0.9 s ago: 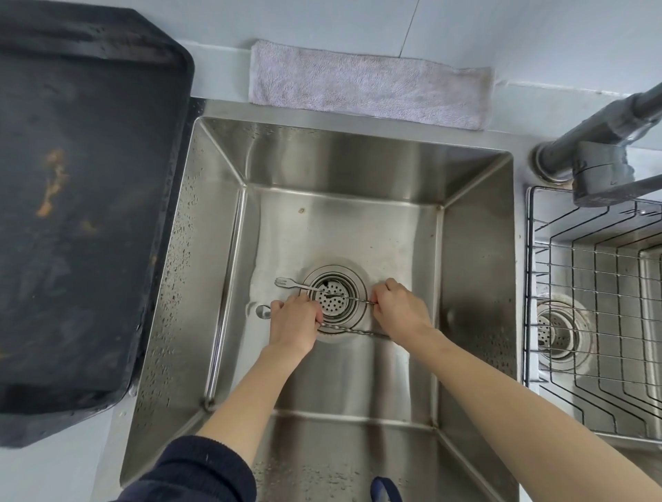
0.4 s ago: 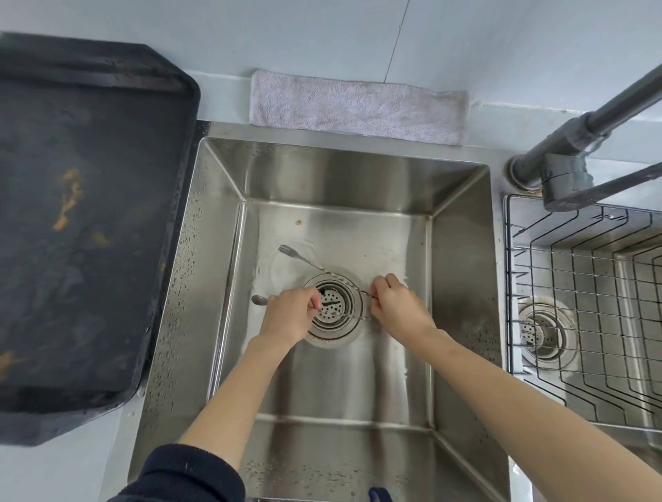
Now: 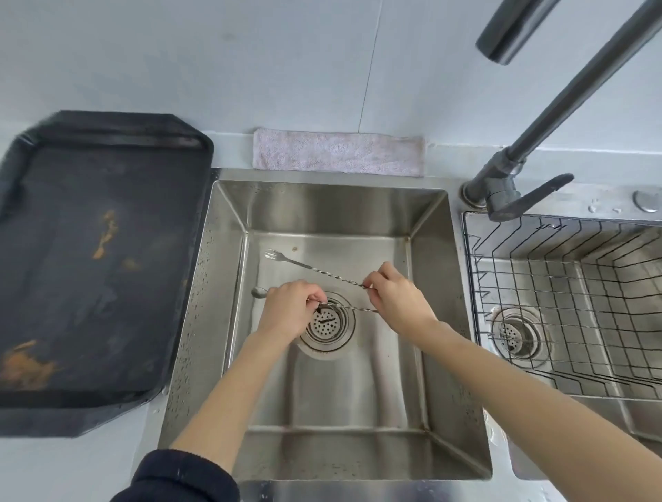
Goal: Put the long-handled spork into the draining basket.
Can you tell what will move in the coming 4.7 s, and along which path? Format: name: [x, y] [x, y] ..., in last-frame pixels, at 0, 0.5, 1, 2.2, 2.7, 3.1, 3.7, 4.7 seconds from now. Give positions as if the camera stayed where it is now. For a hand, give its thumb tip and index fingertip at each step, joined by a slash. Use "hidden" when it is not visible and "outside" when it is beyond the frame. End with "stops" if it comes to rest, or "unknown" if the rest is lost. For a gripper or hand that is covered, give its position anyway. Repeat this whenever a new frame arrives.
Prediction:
long twisted-handle metal spork: [343, 279] [408, 275] [524, 283] [560, 283] [542, 283] [554, 284] [587, 293] [587, 293]
long twisted-handle metal spork: [331, 304] [373, 308] [453, 315] [533, 316] [519, 308] [520, 311] [561, 317] [607, 322]
left hand: [315, 297]/[325, 297] [354, 299]/[364, 299] [433, 305]/[441, 304] [515, 310]/[512, 307] [498, 304]/[499, 302] [502, 306]/[502, 303] [545, 313]/[540, 308] [591, 320]/[586, 312]
right hand: [372, 284]/[366, 278] [444, 286]/[440, 280] [569, 303]/[559, 296] [601, 285]/[587, 283] [572, 279]/[560, 279] [581, 272]/[568, 271] [590, 318]/[572, 307] [637, 321]/[617, 315]

